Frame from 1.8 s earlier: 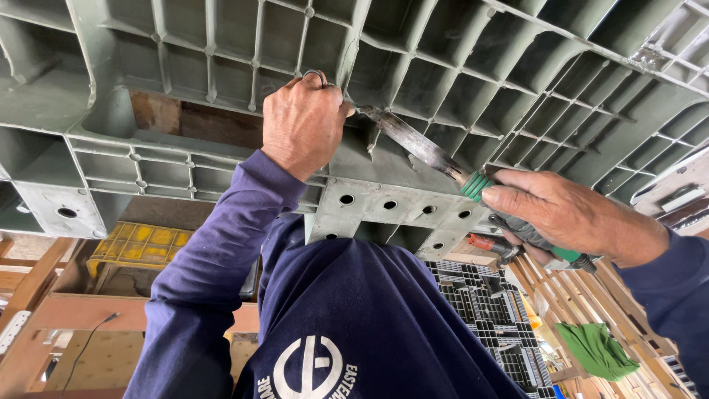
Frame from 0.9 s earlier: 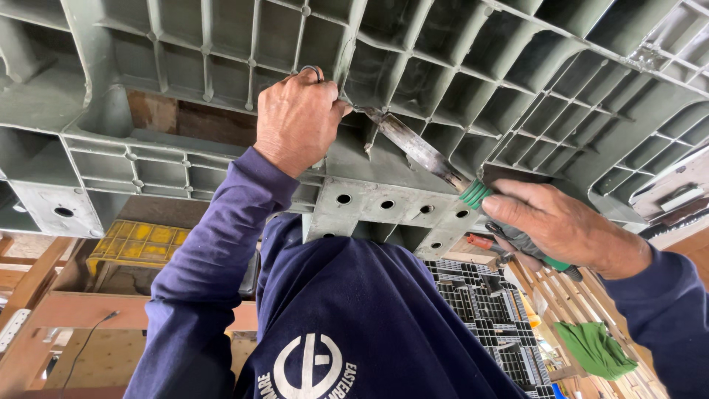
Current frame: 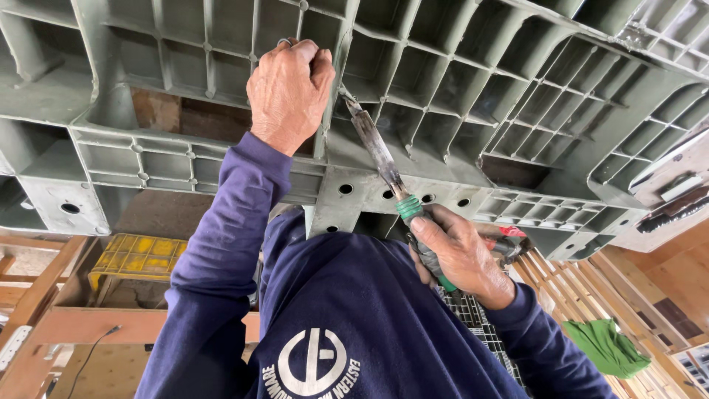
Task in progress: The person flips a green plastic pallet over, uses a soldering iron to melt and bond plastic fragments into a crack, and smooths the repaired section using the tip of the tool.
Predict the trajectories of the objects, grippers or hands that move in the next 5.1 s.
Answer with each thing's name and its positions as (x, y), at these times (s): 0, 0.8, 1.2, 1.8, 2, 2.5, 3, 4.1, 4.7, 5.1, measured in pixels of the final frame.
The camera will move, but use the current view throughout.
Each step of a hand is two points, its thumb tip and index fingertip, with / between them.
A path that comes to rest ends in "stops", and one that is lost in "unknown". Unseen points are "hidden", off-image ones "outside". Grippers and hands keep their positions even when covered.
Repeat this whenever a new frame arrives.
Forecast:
soldering iron with green and black handle: (407, 205) (388, 220) (391, 220) (452, 183) (449, 162) (456, 138) (434, 104) (428, 109) (426, 110) (469, 154)
left hand: (326, 53)/(314, 68) (328, 58)/(316, 66) (328, 58)/(315, 66) (333, 89)/(325, 73) (335, 88)/(321, 75) (335, 91)/(321, 85) (335, 90)/(322, 86) (330, 93)/(320, 91) (330, 90)/(320, 88) (320, 67)/(312, 48)
right hand: (419, 221)/(409, 231) (401, 233)/(386, 245) (403, 236)/(390, 239) (459, 223)/(467, 177) (472, 201)/(475, 150) (499, 166)/(475, 124) (518, 137)/(507, 108) (497, 135)/(509, 110) (504, 135)/(509, 107) (515, 172)/(509, 152)

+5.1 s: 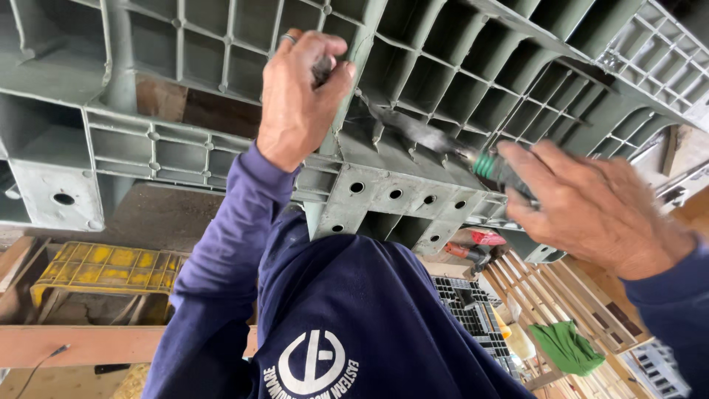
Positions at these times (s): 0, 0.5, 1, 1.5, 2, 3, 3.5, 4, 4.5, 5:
soldering iron with green and black handle: (482, 164) (478, 207) (471, 192) (469, 189) (467, 187) (427, 196) (401, 191) (412, 195) (411, 161) (416, 158)
small crumpled gray-white rag: (321, 70) (322, 85) (323, 92) (322, 93) (321, 93) (314, 77) (302, 66) (325, 71) (357, 46) (360, 40)
left hand: (346, 68)/(339, 47) (327, 92)/(322, 55) (328, 92)/(321, 60) (328, 92)/(321, 61) (328, 92)/(320, 60) (321, 83)/(315, 44) (301, 77)/(310, 34) (313, 80)/(337, 52) (341, 50)/(344, 40) (360, 49)/(354, 38)
right hand: (525, 185)/(522, 165) (485, 226)/(474, 226) (479, 208)/(466, 190) (474, 207)/(463, 186) (474, 205)/(463, 181) (428, 234)/(438, 184) (399, 229)/(407, 186) (391, 218)/(430, 193) (387, 184)/(429, 160) (393, 182)/(435, 154)

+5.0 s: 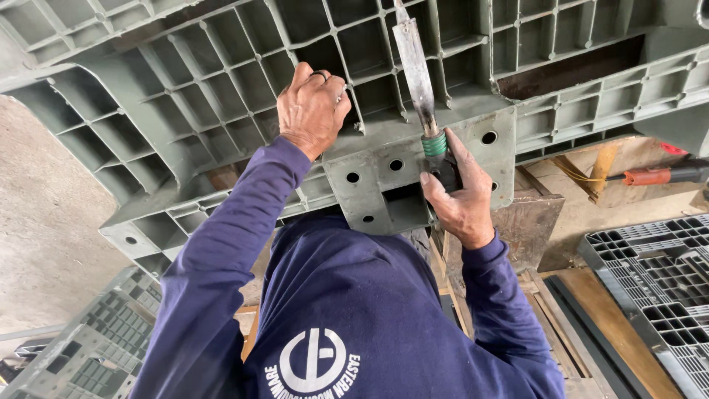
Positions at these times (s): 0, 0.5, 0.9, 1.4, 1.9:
soldering iron with green and black handle: (433, 143) (437, 144) (437, 143) (443, 191) (407, 188)
left hand: (345, 97)/(336, 94) (344, 92)/(338, 95) (344, 90)/(340, 89) (354, 91)/(351, 81) (356, 83)/(357, 75)
right hand: (427, 176)/(450, 128) (430, 176)/(453, 129) (428, 176)/(452, 129) (449, 232)/(446, 182) (425, 211)/(397, 221)

